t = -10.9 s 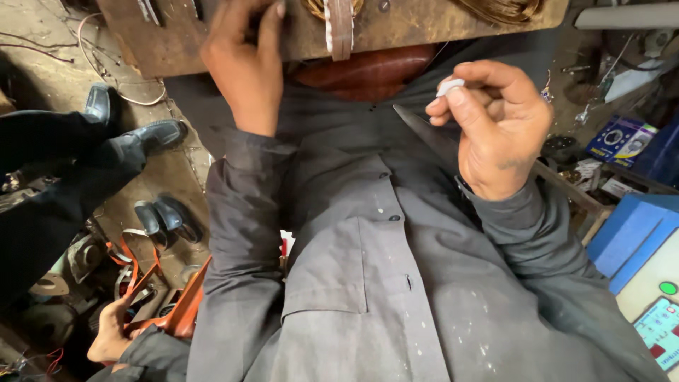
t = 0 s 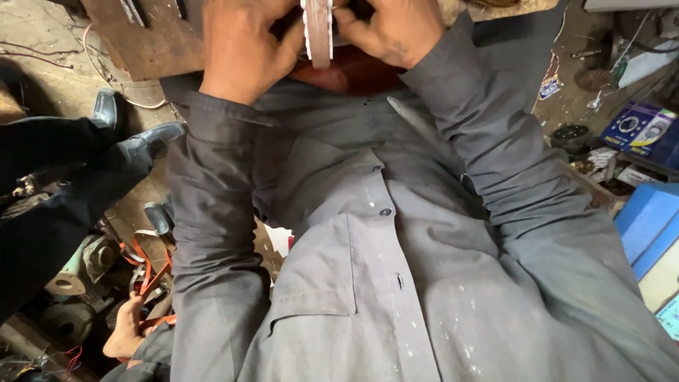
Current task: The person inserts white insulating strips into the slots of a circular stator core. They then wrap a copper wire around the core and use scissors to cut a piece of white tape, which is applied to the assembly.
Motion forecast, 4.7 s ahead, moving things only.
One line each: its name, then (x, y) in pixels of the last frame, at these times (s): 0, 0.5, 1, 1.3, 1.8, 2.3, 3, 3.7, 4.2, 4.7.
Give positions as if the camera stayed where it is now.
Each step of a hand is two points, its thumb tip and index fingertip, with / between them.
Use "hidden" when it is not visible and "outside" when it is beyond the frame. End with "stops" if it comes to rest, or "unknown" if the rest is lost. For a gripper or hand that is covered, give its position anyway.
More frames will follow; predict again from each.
circular stator core with white slot liners: (318, 27) (312, 24) (316, 19) (314, 21) (323, 23) (319, 27) (315, 25) (318, 74) (309, 37) (312, 14)
left hand: (301, 26)/(298, 7) (282, 29)/outside (286, 33)/outside (289, 35)/outside (290, 45)/(298, 1) (304, 64)/(301, 17) (320, 69)/(295, 31) (327, 115)/(303, 85) (323, 86)/(295, 46) (330, 60)/(297, 23)

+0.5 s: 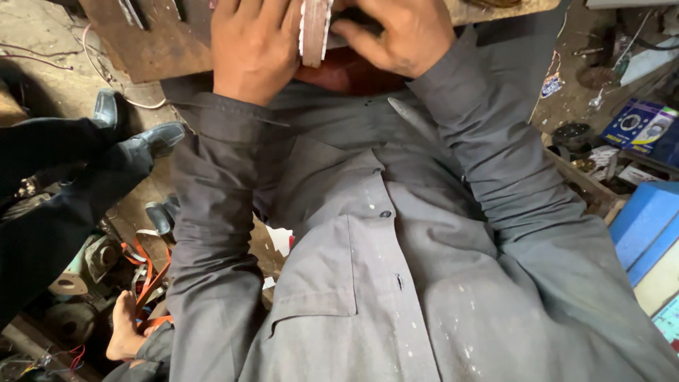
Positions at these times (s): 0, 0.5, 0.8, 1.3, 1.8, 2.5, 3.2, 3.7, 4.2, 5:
circular stator core with white slot liners: (315, 27) (319, 22) (317, 24) (326, 25) (322, 30) (318, 28) (321, 76) (312, 39) (316, 17) outside
left hand: (286, 31)/outside (289, 35)/outside (293, 37)/outside (294, 47)/(302, 4) (307, 66)/(305, 20) (323, 71)/(299, 33) (329, 117)/(306, 87) (326, 88)/(299, 49) (333, 63)/(301, 26) (332, 46)/(307, 3)

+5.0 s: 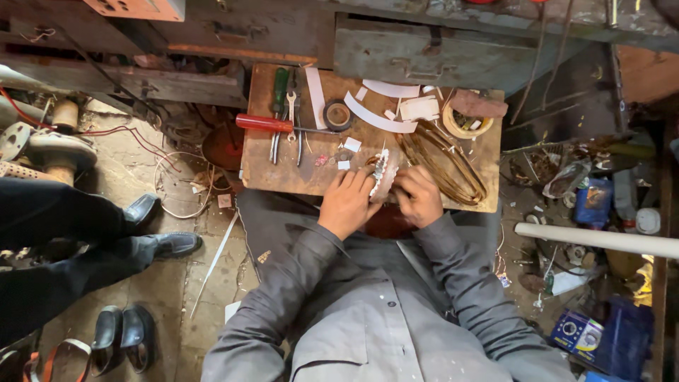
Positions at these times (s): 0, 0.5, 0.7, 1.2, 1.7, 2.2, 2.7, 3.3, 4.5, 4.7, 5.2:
small white insulating paper square: (344, 164) (344, 164) (344, 164) (346, 159) (368, 179) (399, 206) (415, 201) hidden hidden hidden (414, 163)
left hand: (378, 202)/(373, 179) (379, 202)/(369, 175) (365, 197)/(352, 172) (345, 164)/(338, 154) (349, 173)/(342, 174) (390, 230)/(392, 216) (402, 221)/(403, 216) (382, 193)/(371, 169) (382, 201)/(371, 175) stops
right hand: (396, 189)/(393, 182) (394, 187)/(392, 179) (397, 185)/(395, 174) (417, 196)/(418, 185) (411, 211)/(412, 202) (399, 230)/(406, 219) (412, 224)/(422, 221) (395, 181)/(396, 175) stops

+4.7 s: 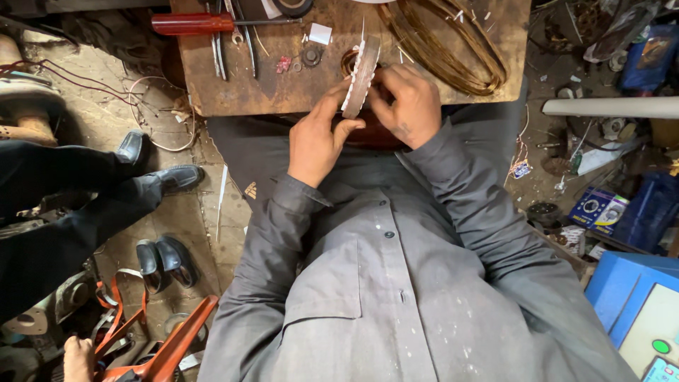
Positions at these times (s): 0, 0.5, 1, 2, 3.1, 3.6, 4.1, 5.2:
circular stator core with white slot liners: (361, 79) (362, 79) (362, 81) (363, 69) (392, 75) (395, 82) (371, 114) (409, 89)
left hand: (364, 122)/(347, 87) (364, 123)/(348, 86) (364, 125)/(349, 88) (355, 110)/(343, 84) (352, 109)/(364, 87) (371, 98)/(356, 68) (374, 97)/(376, 81) (381, 108)/(373, 79)
right hand: (372, 92)/(376, 80) (376, 95)/(379, 83) (383, 105)/(374, 86) (377, 73)/(370, 56) (429, 56)/(412, 53) (410, 102)/(415, 72) (350, 166)/(367, 130) (461, 91)/(442, 77)

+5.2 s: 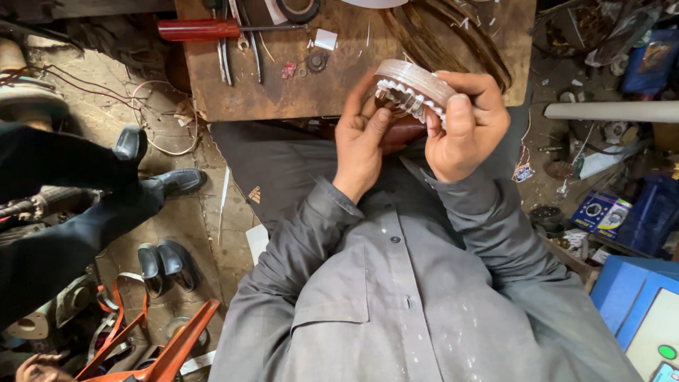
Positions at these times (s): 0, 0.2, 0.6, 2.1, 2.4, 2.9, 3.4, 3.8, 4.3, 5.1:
circular stator core with white slot liners: (414, 93) (420, 93) (419, 95) (385, 88) (384, 86) (381, 87) (381, 88) (379, 87) (418, 80) (375, 91)
left hand: (385, 112)/(377, 84) (384, 106)/(378, 81) (388, 102)/(379, 79) (356, 71)/(380, 54) (352, 66)/(381, 49) (353, 68)/(376, 42) (350, 68)/(377, 43) (337, 68)/(375, 45) (384, 83)/(379, 61) (332, 94)/(328, 70)
right hand: (466, 95)/(447, 82) (478, 90)/(452, 85) (466, 102)/(451, 84) (409, 68)/(410, 49) (407, 59)/(409, 43) (408, 67)/(406, 43) (401, 64)/(403, 44) (368, 132)/(381, 95) (433, 122)/(417, 103) (390, 135)/(381, 113)

